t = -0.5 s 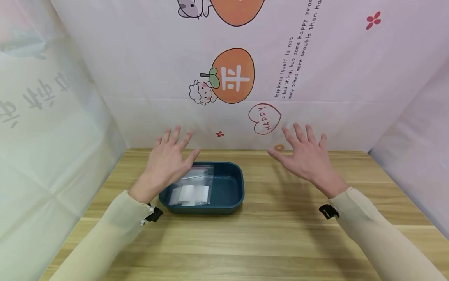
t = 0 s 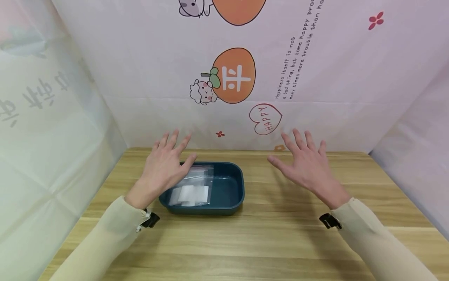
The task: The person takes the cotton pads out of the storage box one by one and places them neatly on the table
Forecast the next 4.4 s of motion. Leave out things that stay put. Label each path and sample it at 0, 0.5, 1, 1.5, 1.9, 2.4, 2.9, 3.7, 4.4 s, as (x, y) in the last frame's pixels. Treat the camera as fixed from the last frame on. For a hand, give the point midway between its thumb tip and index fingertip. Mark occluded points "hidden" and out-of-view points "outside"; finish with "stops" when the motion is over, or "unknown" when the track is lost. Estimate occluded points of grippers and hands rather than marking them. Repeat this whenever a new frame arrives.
left hand: (197, 146) (197, 148) (196, 152) (191, 159) (183, 168) (172, 182) (168, 188) stops

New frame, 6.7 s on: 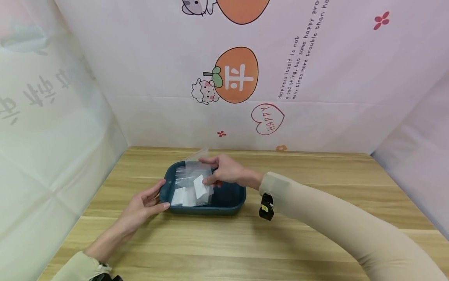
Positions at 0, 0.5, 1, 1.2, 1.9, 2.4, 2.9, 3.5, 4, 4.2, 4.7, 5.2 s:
small clear zip bag with cotton pad: (200, 174) (219, 165) (245, 159) (254, 159) (266, 170) (266, 175) (266, 178) stops
right hand: (205, 171) (224, 160) (253, 152) (263, 151) (275, 163) (274, 168) (274, 172) (272, 173) (272, 174) (273, 174) (273, 179) (275, 180)

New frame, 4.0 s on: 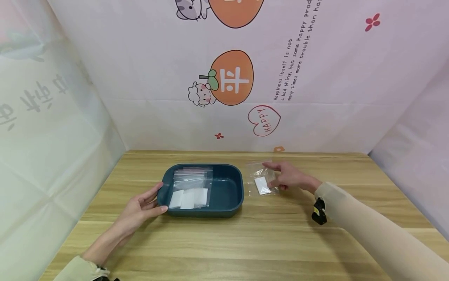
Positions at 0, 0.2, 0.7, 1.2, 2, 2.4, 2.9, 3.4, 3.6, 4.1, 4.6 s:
small clear zip bag with cotton pad: (261, 179) (260, 179) (259, 178) (260, 179) (259, 168) stops
right hand: (270, 175) (270, 175) (270, 180) (273, 181) (262, 169) (243, 170) (219, 176) (208, 180) (207, 182) (201, 180) (188, 175)

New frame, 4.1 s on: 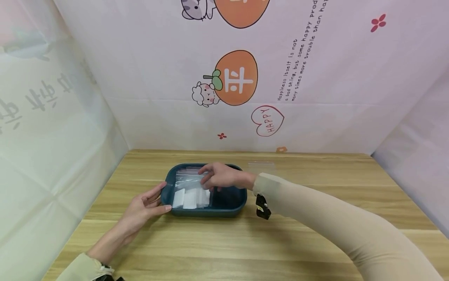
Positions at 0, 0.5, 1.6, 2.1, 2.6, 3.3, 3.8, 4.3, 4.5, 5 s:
clear zip bag with cotton pad: (192, 190) (190, 190) (192, 183) (209, 180) (228, 182) (258, 195) (274, 205) (276, 214) (276, 215) (276, 219)
right hand: (204, 180) (191, 175) (200, 179) (214, 171) (235, 173) (264, 188) (282, 196) (285, 208) (284, 210) (283, 211)

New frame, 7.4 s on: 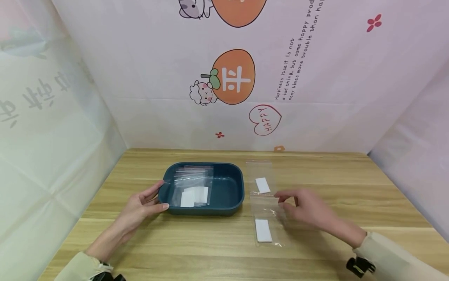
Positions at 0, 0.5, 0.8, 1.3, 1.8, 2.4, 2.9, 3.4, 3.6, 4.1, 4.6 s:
clear zip bag with cotton pad: (192, 190) (192, 190) (192, 190) (192, 190) (192, 190) (192, 190) (190, 190) (188, 190) (187, 189) (190, 185) (201, 181)
right hand: (281, 202) (267, 183) (252, 177) (231, 174) (218, 177) (210, 181) (204, 181) (192, 180) (190, 182) (194, 182) (204, 176)

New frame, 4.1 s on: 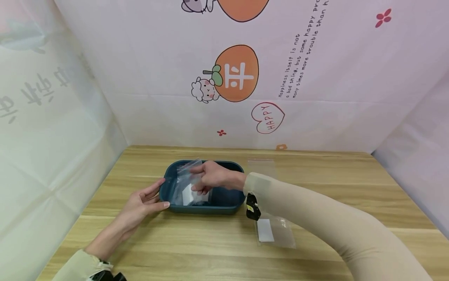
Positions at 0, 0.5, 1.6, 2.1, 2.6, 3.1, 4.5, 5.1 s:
clear zip bag with cotton pad: (191, 183) (202, 180) (231, 180) (251, 185) (274, 197) (294, 213) (305, 220) (303, 220)
right hand: (195, 181) (206, 175) (237, 172) (258, 178) (280, 189) (301, 204) (312, 214) (313, 217)

